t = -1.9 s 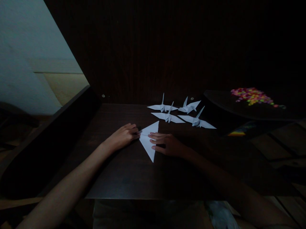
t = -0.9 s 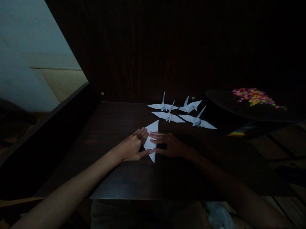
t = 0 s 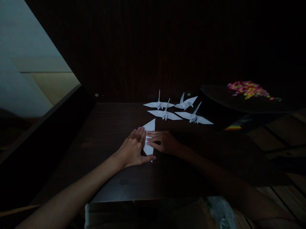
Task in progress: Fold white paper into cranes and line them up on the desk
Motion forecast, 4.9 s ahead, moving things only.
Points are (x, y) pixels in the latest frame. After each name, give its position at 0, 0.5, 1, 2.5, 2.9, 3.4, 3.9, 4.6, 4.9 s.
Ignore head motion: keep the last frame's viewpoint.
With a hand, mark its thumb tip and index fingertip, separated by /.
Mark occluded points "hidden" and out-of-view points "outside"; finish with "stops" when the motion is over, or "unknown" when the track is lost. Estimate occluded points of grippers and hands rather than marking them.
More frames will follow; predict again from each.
left hand: (155, 159)/(147, 131) (156, 160)/(147, 132) (139, 140)/(145, 133) (142, 142)/(143, 132) (142, 142)/(144, 134) (143, 142)/(144, 134) (143, 143)/(143, 136) (137, 131)/(139, 127) (138, 132)/(138, 128)
right hand: (149, 144)/(145, 143) (149, 140)/(144, 140) (152, 140)/(146, 139) (142, 154)/(143, 138) (144, 153)/(142, 138) (143, 154)/(143, 140) (146, 154)/(145, 142) (148, 157)/(146, 144) (147, 158)/(146, 144)

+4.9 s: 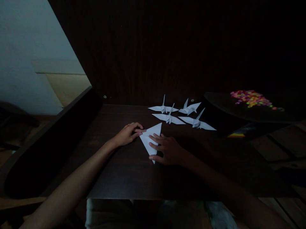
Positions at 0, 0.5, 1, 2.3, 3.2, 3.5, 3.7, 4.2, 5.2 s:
white folded paper sheet: (151, 141) (151, 141) (151, 141) (153, 141) (153, 141) (152, 141) (153, 141) (153, 141) (141, 127)
left hand: (143, 133)/(143, 130) (136, 130)/(141, 127) (142, 132)/(144, 127) (145, 141)/(148, 138) (154, 162)/(149, 136) (155, 172)/(154, 138) (156, 171)/(153, 137) (155, 152)/(153, 135) (135, 124)/(136, 117)
right hand: (151, 159)/(149, 146) (151, 158)/(149, 146) (151, 159)/(150, 145) (151, 159)/(147, 141) (160, 159)/(155, 140) (163, 147)/(156, 141) (164, 145)/(156, 141) (159, 144)/(157, 141) (157, 144)/(152, 139)

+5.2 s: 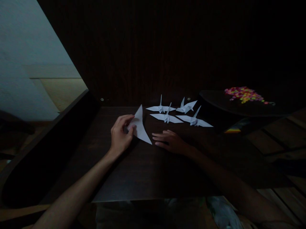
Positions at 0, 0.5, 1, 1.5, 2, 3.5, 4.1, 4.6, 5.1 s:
white folded paper sheet: (140, 127) (153, 134) (151, 134) (152, 142) (151, 135) (154, 147) (155, 149) stops
left hand: (133, 125)/(134, 118) (155, 150)/(162, 146) (159, 155)/(167, 149) (150, 141)/(150, 139) (149, 134)/(148, 136) (155, 145)/(156, 131) (156, 147)/(159, 135) (156, 142)/(158, 133) (158, 145)/(160, 143)
right hand: (157, 143)/(151, 139) (160, 138)/(159, 145) (155, 140)/(157, 141) (157, 142)/(155, 139) (159, 135)/(158, 131) (160, 134)/(160, 139) (158, 133)/(158, 139) stops

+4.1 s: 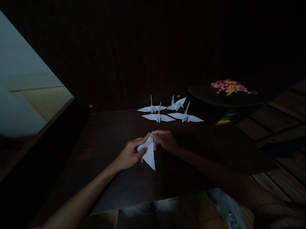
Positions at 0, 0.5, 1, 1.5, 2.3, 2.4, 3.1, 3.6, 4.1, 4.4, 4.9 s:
white folded paper sheet: (149, 151) (149, 153) (148, 154) (148, 155) (148, 157) (148, 157) (150, 160) (156, 154) (158, 153) (159, 154) (151, 155)
left hand: (149, 149)/(152, 136) (149, 144)/(151, 134) (151, 146)/(154, 144) (152, 148)/(154, 145) (150, 144)/(151, 153) (150, 144)/(151, 153) (151, 148)/(154, 152) (152, 149)/(151, 158) (153, 148)/(148, 162) (153, 150)/(145, 164) (152, 146)/(150, 153)
right hand: (150, 135)/(151, 141) (150, 135)/(151, 141) (150, 135)/(151, 143) (150, 136)/(152, 144) (151, 138)/(151, 144) (151, 138)/(151, 144) (149, 143)/(152, 147) (152, 135)/(155, 141) (152, 134)/(157, 139) (152, 134)/(158, 139) (149, 139)/(151, 142)

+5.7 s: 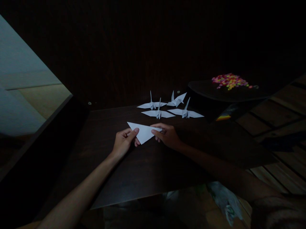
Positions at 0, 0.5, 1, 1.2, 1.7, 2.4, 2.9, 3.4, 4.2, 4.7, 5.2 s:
white folded paper sheet: (144, 132) (144, 138) (144, 141) (144, 141) (145, 141) (146, 142) (146, 141) (146, 142) (145, 141) stops
left hand: (140, 130)/(138, 139) (147, 144)/(148, 130) (150, 147)/(149, 132) (150, 148)/(149, 132) (149, 149)/(152, 137) (147, 144)/(152, 136) (146, 151)/(152, 136) (151, 158)/(147, 136) (148, 151)/(145, 133) (128, 131)/(132, 128) (133, 132)/(132, 133)
right hand: (152, 132)/(149, 128) (149, 134)/(146, 133) (149, 134)/(148, 136) (149, 135)/(149, 138) (152, 136)/(153, 139) (151, 137)/(150, 141) (154, 139)/(151, 140) stops

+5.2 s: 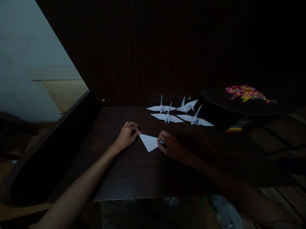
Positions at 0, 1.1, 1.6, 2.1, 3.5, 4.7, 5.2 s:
white folded paper sheet: (150, 142) (149, 141) (151, 142) (152, 143) (150, 137) (143, 127) (149, 144)
left hand: (141, 132)/(140, 133) (138, 132)/(140, 131) (148, 136)/(148, 133) (151, 148)/(156, 136) (147, 131)/(145, 132) (141, 126)/(136, 121) (150, 136)/(148, 133)
right hand: (159, 142)/(158, 144) (158, 142)/(158, 144) (158, 141)/(158, 144) (158, 142)/(158, 143) (158, 137)/(159, 130) (159, 142)/(166, 148) (153, 145)/(153, 145)

